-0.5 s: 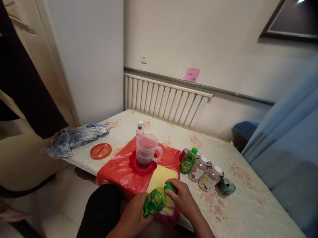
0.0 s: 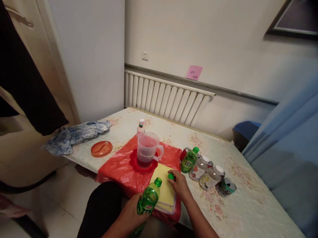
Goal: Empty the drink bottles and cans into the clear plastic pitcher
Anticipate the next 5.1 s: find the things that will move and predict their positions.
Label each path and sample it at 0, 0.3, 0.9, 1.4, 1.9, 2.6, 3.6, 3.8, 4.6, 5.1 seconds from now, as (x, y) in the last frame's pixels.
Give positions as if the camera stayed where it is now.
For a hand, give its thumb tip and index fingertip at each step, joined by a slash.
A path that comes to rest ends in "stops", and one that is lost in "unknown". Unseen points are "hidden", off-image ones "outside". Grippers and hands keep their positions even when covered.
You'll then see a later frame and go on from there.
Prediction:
green tea bottle: (148, 201) (143, 199) (139, 197) (136, 198) (143, 193) (152, 194) (155, 197) (156, 198) (156, 200) (156, 200)
green bottle cap: (171, 177) (165, 177) stops
clear plastic pitcher: (147, 147) (147, 147) (146, 148) (155, 141) (178, 166) (195, 193) (202, 197) stops
left hand: (146, 211)/(148, 199) (139, 212)/(143, 197) (135, 211)/(140, 197) (133, 213)/(137, 196) (140, 208)/(141, 187) (148, 208)/(150, 186) (150, 211)/(152, 189) (149, 211)/(152, 189) (151, 214)/(154, 192) (150, 214)/(153, 194)
right hand: (171, 179)/(167, 172) (165, 177)/(164, 171) (158, 146)/(158, 154) (169, 135)/(170, 144) (195, 148)/(200, 161) (206, 171)/(219, 182) (208, 177)/(217, 186) (207, 177)/(218, 186) (204, 178)/(217, 186) (203, 178)/(216, 186)

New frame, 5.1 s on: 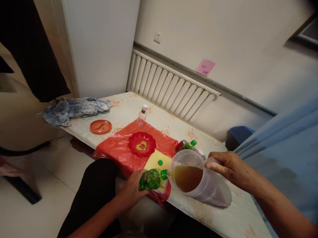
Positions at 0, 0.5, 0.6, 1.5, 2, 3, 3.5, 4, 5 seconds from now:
green tea bottle: (151, 179) (151, 180) (151, 180) (151, 180) (151, 181) (141, 178) (138, 179) (138, 179) (152, 182)
green bottle cap: (160, 162) (160, 162) (160, 162) (160, 162) (160, 162) (160, 162) (160, 162) (160, 162) (167, 171)
clear plastic pitcher: (199, 179) (199, 179) (199, 179) (199, 179) (199, 179) (168, 140) (148, 131) stops
left hand: (145, 190)/(149, 173) (145, 189)/(148, 173) (145, 189)/(148, 173) (144, 191)/(149, 174) (144, 191)/(149, 174) (138, 189)/(142, 171) (136, 190)/(140, 172) (135, 189)/(141, 171) (148, 195)/(152, 181)
right hand: (204, 163)/(213, 172) (203, 163)/(212, 172) (203, 163)/(212, 172) (203, 164)/(212, 172) (202, 163)/(212, 171) (186, 130)/(190, 139) (162, 130)/(162, 136) (163, 144)/(163, 144) (167, 174)/(162, 168)

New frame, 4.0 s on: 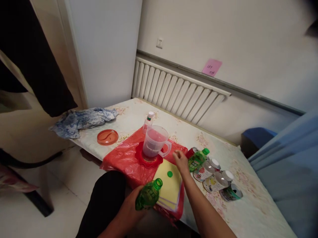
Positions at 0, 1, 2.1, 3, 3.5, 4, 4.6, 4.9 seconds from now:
green tea bottle: (148, 196) (165, 204) (174, 204) (214, 197) (233, 197) (237, 196) (233, 194) (231, 193)
green bottle cap: (170, 174) (181, 192) (184, 184) (232, 185) (250, 187) (255, 188) (249, 186) (247, 186)
left hand: (145, 210)/(150, 188) (160, 218)/(163, 199) (168, 214)/(171, 192) (172, 211)/(172, 198) (165, 214)/(167, 204) (164, 216)/(165, 204) (162, 217)/(163, 206) (159, 217)/(160, 207)
right hand: (172, 154)/(172, 154) (180, 195)/(174, 187) (182, 201)/(180, 182) (218, 200)/(219, 186) (237, 197)/(240, 188) (241, 196)/(243, 189) (232, 202)/(237, 197) (223, 203)/(228, 199)

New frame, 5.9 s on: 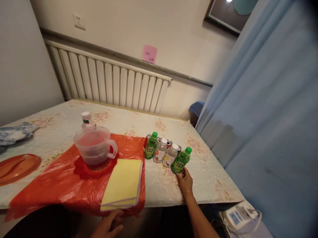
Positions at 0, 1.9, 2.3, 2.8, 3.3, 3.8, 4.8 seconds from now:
clear bottle with green neck band: (88, 123) (88, 123) (88, 123) (85, 134) (69, 142) (70, 148) (72, 148)
white bottle cap: (86, 115) (86, 115) (86, 115) (81, 119) (76, 124) (64, 137) (45, 137)
left hand: (121, 226)/(124, 214) (53, 162)/(63, 164) (55, 153)/(63, 155) (58, 152)/(65, 155) (67, 153)/(51, 146) (68, 155)/(56, 146) (69, 154)/(58, 144)
right hand: (178, 173)/(181, 166) (146, 155)/(149, 153) (104, 123)/(104, 118) (83, 126)/(80, 120) (69, 127)/(62, 125) (52, 137)/(39, 141) (53, 137)/(43, 141)

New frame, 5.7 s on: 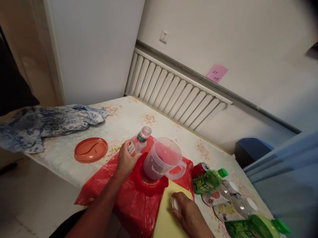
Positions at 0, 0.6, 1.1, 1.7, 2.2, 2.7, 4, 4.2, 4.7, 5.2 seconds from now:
clear plastic pitcher: (161, 161) (160, 160) (167, 154) (177, 155) (178, 154) (181, 153) (182, 151) stops
clear bottle with green neck band: (137, 143) (137, 143) (137, 146) (141, 149) stops
white bottle cap: (175, 204) (171, 209) stops
left hand: (139, 152)/(132, 141) (136, 153)/(131, 141) (135, 155)/(132, 142) (135, 159)/(135, 145) (135, 160)/(135, 145) (135, 160)/(136, 145) (137, 158)/(136, 146) stops
right hand: (174, 213)/(169, 200) (178, 165)/(177, 174) (188, 150)/(190, 160) (193, 138)/(199, 148) (187, 134)/(196, 141) (186, 132)/(197, 138) (184, 129)/(195, 135) stops

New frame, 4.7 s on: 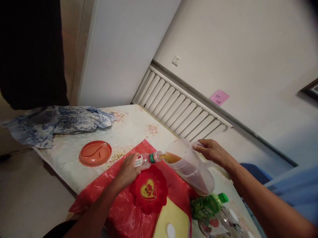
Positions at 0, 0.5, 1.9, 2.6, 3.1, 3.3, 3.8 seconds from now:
clear plastic pitcher: (190, 167) (190, 166) (164, 173) stops
clear bottle with green neck band: (146, 160) (146, 160) (137, 152) (136, 192) outside outside outside
white bottle cap: (171, 231) (171, 231) (171, 231) outside outside outside hidden
left hand: (143, 167)/(141, 156) (142, 167)/(141, 156) (136, 163)/(133, 151) (143, 206)/(132, 181) outside outside outside
right hand: (192, 145)/(202, 153) (191, 145)/(201, 152) (187, 174)/(185, 187) outside/(169, 223) outside outside outside

